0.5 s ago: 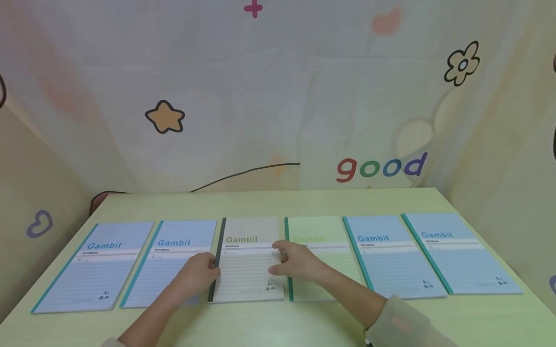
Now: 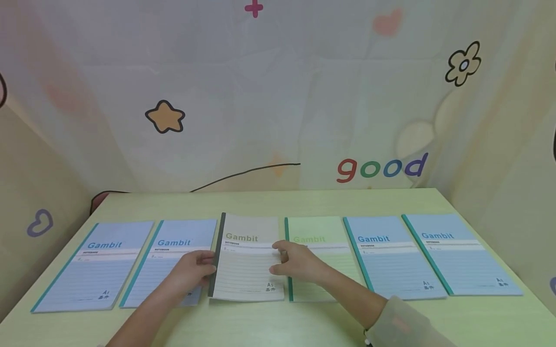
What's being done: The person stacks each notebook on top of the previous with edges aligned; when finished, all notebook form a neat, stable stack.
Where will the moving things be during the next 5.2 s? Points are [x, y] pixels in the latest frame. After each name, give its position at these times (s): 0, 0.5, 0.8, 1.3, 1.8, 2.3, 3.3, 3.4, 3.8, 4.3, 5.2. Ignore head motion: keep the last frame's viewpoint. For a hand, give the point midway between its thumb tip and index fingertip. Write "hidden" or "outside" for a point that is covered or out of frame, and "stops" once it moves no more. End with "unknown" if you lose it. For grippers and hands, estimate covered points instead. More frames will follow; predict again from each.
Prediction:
beige notebook with dark spine: [249, 256] [250, 249] [250, 245] [270, 243] [304, 243] [325, 252] [321, 258] stops
left hand: [223, 255] [224, 247] [223, 246] [241, 246] [272, 247] [293, 254] [290, 260] [290, 261] [291, 261] [303, 249] [371, 266]
right hand: [275, 253] [280, 247] [283, 246] [303, 242] [334, 240] [353, 249] [349, 253] [349, 253] [349, 253] [362, 244] [411, 250]

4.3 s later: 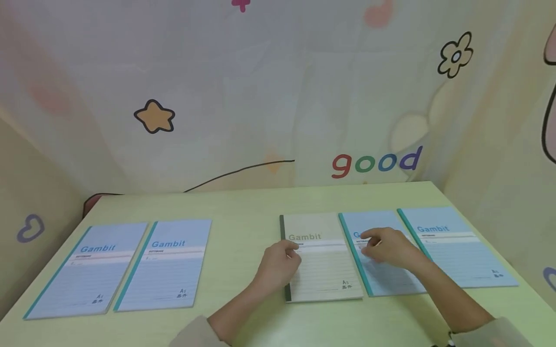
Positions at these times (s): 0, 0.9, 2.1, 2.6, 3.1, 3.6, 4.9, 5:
blue notebook with teal spine: [386, 252] [388, 252] [391, 251] [393, 251] [394, 250] [398, 246] [390, 238] [387, 238]
left hand: [299, 247] [366, 262] [358, 252] [373, 251] [373, 253] [379, 250] [365, 247] [364, 247]
right hand: [358, 240] [407, 244] [410, 248] [409, 248] [409, 248] [411, 244] [406, 239] [405, 238]

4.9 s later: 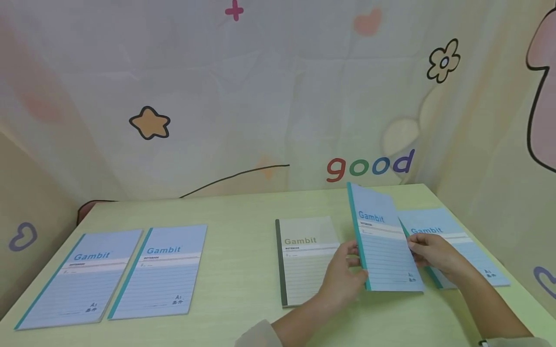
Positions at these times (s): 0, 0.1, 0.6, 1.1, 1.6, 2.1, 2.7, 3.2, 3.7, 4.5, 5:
blue notebook with teal spine: [384, 240] [381, 240] [374, 238] [365, 238] [352, 236] [336, 237] [319, 244] [315, 254] [314, 256] stops
left hand: [360, 249] [358, 249] [349, 248] [337, 249] [322, 247] [306, 249] [290, 257] [284, 265] [282, 269] stops
right hand: [400, 241] [399, 240] [392, 237] [387, 237] [375, 237] [362, 236] [350, 242] [344, 247] [343, 249] stops

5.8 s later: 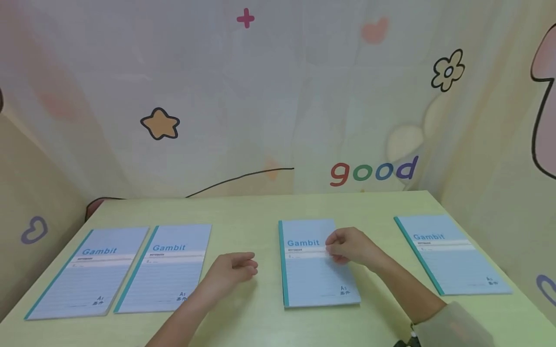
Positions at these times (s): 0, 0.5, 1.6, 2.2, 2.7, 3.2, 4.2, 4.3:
left hand: [259, 256] [215, 250] [132, 261] [134, 270] [136, 271] [139, 268] [142, 259] [139, 259]
right hand: [326, 243] [296, 241] [214, 260] [206, 267] stops

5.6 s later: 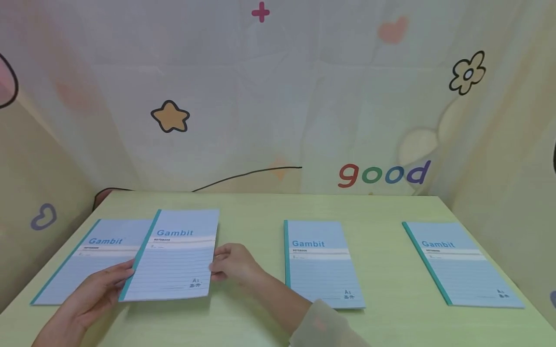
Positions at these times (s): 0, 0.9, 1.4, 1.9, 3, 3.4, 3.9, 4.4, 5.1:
blue notebook with teal spine: [172, 253] [200, 249] [220, 248] [244, 247] [301, 250] [317, 251] [326, 258] stops
right hand: [218, 256] [244, 249] [262, 250] [284, 249] [333, 254] [347, 257] [354, 261] [352, 263] [352, 266]

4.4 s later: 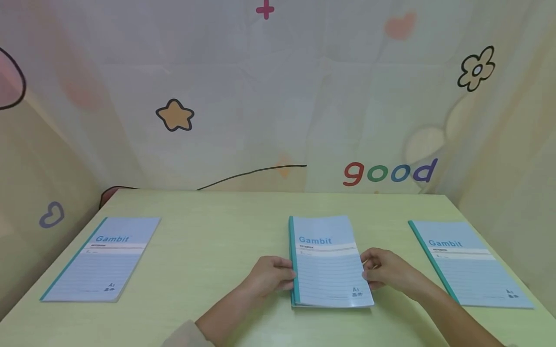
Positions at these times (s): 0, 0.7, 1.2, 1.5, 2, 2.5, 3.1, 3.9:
left hand: [296, 264] [296, 265] [296, 267] [295, 266] [295, 267] [293, 269] [262, 248] [186, 247]
right hand: [357, 262] [357, 265] [357, 267] [356, 266] [357, 267] [352, 248] [295, 241] [215, 241]

